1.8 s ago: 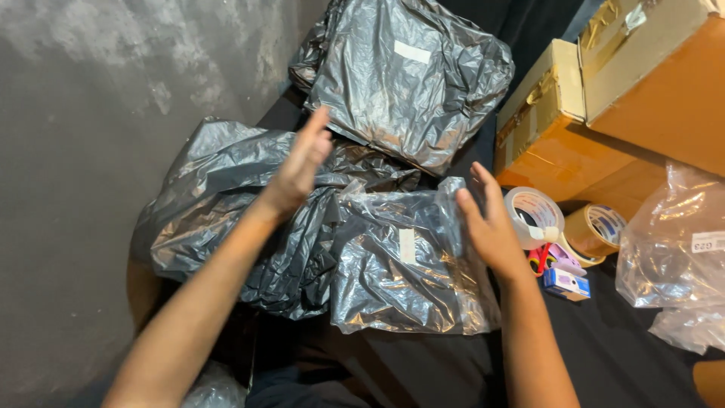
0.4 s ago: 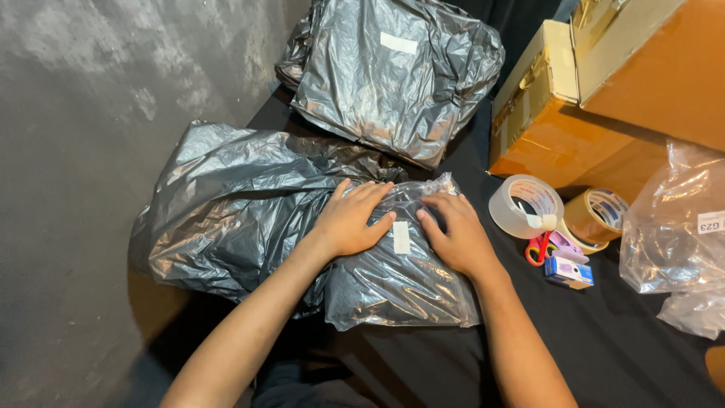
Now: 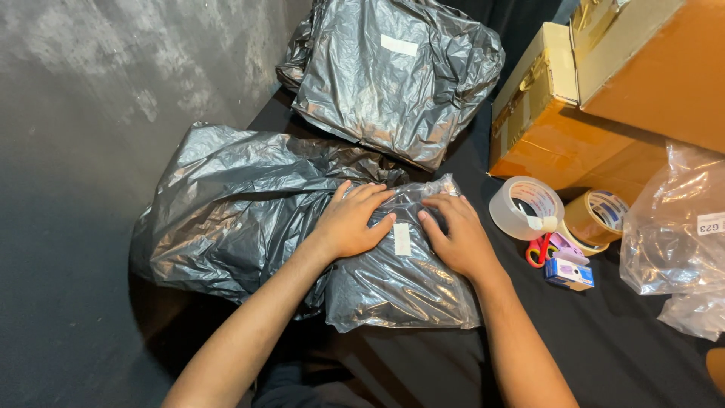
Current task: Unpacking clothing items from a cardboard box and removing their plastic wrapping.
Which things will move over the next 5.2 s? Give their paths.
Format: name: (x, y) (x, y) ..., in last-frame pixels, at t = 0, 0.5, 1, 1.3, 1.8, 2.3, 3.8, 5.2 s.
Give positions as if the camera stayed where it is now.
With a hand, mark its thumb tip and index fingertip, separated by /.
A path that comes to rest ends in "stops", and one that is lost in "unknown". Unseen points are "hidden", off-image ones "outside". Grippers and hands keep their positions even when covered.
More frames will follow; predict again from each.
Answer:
left hand: (393, 217)/(395, 188) (396, 224)/(395, 186) (394, 221)/(392, 176) (393, 221)/(393, 196) (389, 217)/(379, 170) (329, 175)/(282, 148) (357, 193)/(362, 186) (346, 185)/(306, 149)
right hand: (421, 215)/(423, 201) (414, 216)/(419, 187) (417, 216)/(450, 167) (406, 223)/(425, 176) (406, 221)/(429, 175) (392, 237)/(399, 181) (417, 214)/(422, 194) (510, 214)/(503, 159)

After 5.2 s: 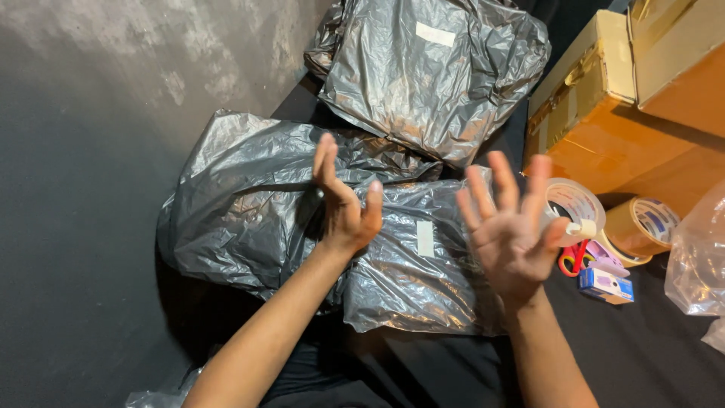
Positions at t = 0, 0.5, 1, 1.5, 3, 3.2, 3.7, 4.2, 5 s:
left hand: (375, 183)/(335, 144) (367, 174)/(326, 140) (369, 175)/(331, 140) (371, 175)/(337, 138) (373, 176)/(342, 138) (373, 175)/(342, 138) (372, 175)/(343, 138) (371, 176)/(342, 138) (386, 184)/(369, 203)
right hand: (559, 224)/(550, 163) (541, 217)/(515, 159) (541, 216)/(517, 158) (533, 212)/(515, 160) (526, 219)/(511, 166) (524, 218)/(510, 165) (524, 217)/(508, 165) (522, 217)/(507, 165) (510, 205)/(500, 169)

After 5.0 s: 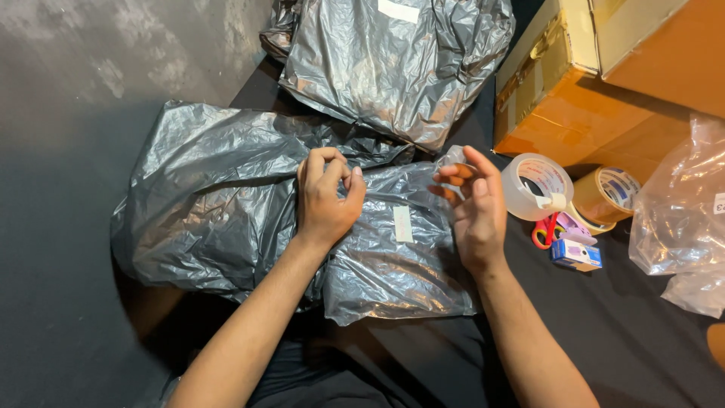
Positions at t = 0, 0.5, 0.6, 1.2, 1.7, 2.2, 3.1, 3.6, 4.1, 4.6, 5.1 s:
clear plastic bag with tape label: (401, 240) (401, 240) (401, 240) (401, 240) (401, 240) (401, 240) (401, 240) (401, 240) (411, 241) (420, 236) (420, 237)
left hand: (357, 172)/(342, 192) (315, 148)/(342, 130) (303, 142)/(352, 121) (288, 63)/(340, 58) (355, 165)/(363, 150) (365, 193)/(370, 181) (365, 190)/(368, 179) (364, 191)/(369, 181) (351, 178)/(355, 174) (348, 175)/(354, 169) (345, 171)/(352, 166)
right hand: (483, 184)/(471, 148) (632, 172)/(588, 122) (667, 165)/(564, 129) (442, 228)/(382, 218) (423, 177)/(414, 167) (422, 181)/(415, 167) (424, 183)/(423, 153) (422, 185)/(418, 170) (432, 222)/(455, 194) (508, 199)/(510, 172) (507, 200)/(514, 173)

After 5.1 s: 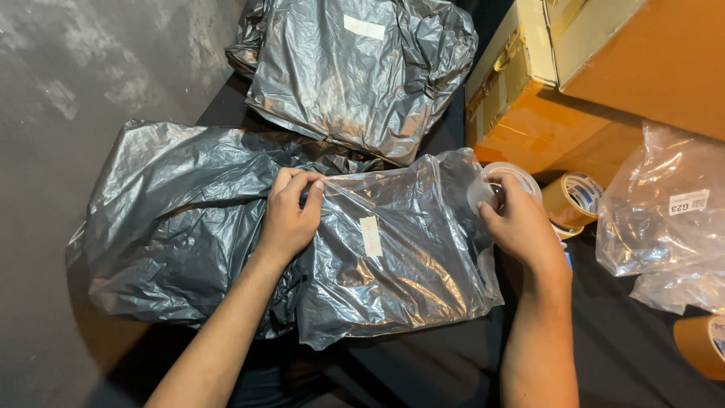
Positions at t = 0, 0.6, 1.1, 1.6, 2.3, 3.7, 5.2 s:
clear plastic bag with tape label: (393, 248) (389, 250) (387, 251) (386, 251) (385, 250) (366, 210) (347, 209)
folded black garment: (383, 255) (383, 255) (383, 255) (383, 255) (383, 255) (359, 214) (348, 214)
left hand: (318, 184)/(325, 179) (319, 186)/(325, 173) (320, 189)/(328, 178) (319, 189)/(327, 179) (319, 188)/(326, 184) (298, 146)/(295, 116) (269, 172)/(276, 148)
right hand: (480, 207)/(485, 181) (431, 214)/(428, 209) (421, 240)/(407, 237) (421, 239)/(406, 236) (421, 239)/(405, 237) (439, 203)/(425, 192) (371, 212)/(408, 190)

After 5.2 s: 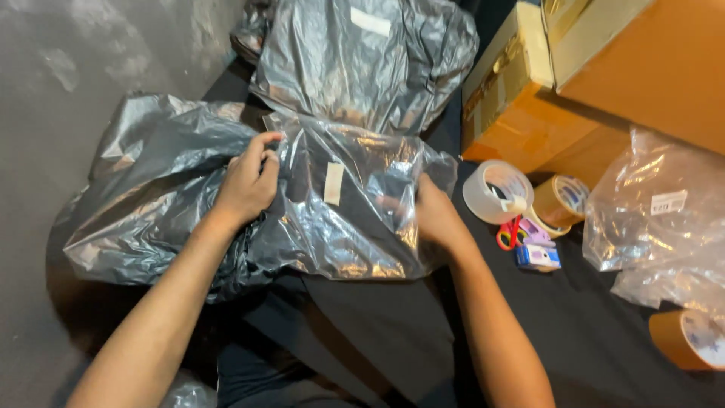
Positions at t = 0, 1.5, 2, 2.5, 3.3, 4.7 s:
clear plastic bag with tape label: (349, 199) (272, 169) (311, 189) (307, 189) (268, 166) (226, 190)
folded black garment: (351, 204) (386, 180) (391, 188) (387, 190) (396, 172) (381, 187)
left hand: (272, 160)/(279, 137) (174, 120)/(163, 86) (281, 160)/(260, 109) (262, 171)/(243, 132) (185, 143)/(177, 127) (138, 120)/(138, 80)
right hand: (374, 203)/(408, 184) (417, 185)/(462, 134) (425, 191)/(459, 144) (426, 196)/(431, 159) (434, 169)/(443, 158) (436, 198)/(427, 174)

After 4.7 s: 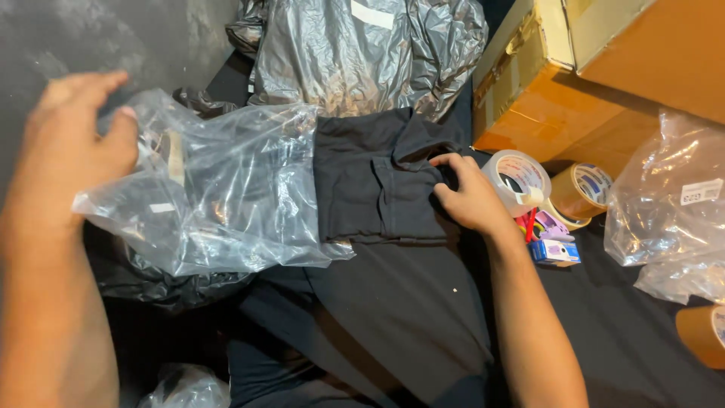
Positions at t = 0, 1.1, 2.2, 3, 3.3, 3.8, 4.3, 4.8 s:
clear plastic bag with tape label: (221, 186) (216, 183) (185, 189) stops
folded black garment: (385, 178) (405, 222) (406, 232) (398, 249) stops
black plastic package with white label: (365, 52) (365, 52) (365, 52) (365, 52) (365, 52) (357, 59) (371, 51) (391, 129)
left hand: (129, 115)/(128, 74) (315, 180)/(315, 159) (359, 257)/(359, 214) (388, 199)/(379, 161) (390, 197)/(383, 167) (389, 199)/(383, 167) (389, 199)/(381, 170) (288, 138)/(319, 124)
right hand: (442, 189)/(433, 164) (462, 177)/(440, 172) (416, 174)/(411, 143) (398, 196)/(403, 167) (400, 194)/(403, 164) (396, 105)/(428, 99) (415, 63)/(417, 64) (478, 98)/(457, 92)

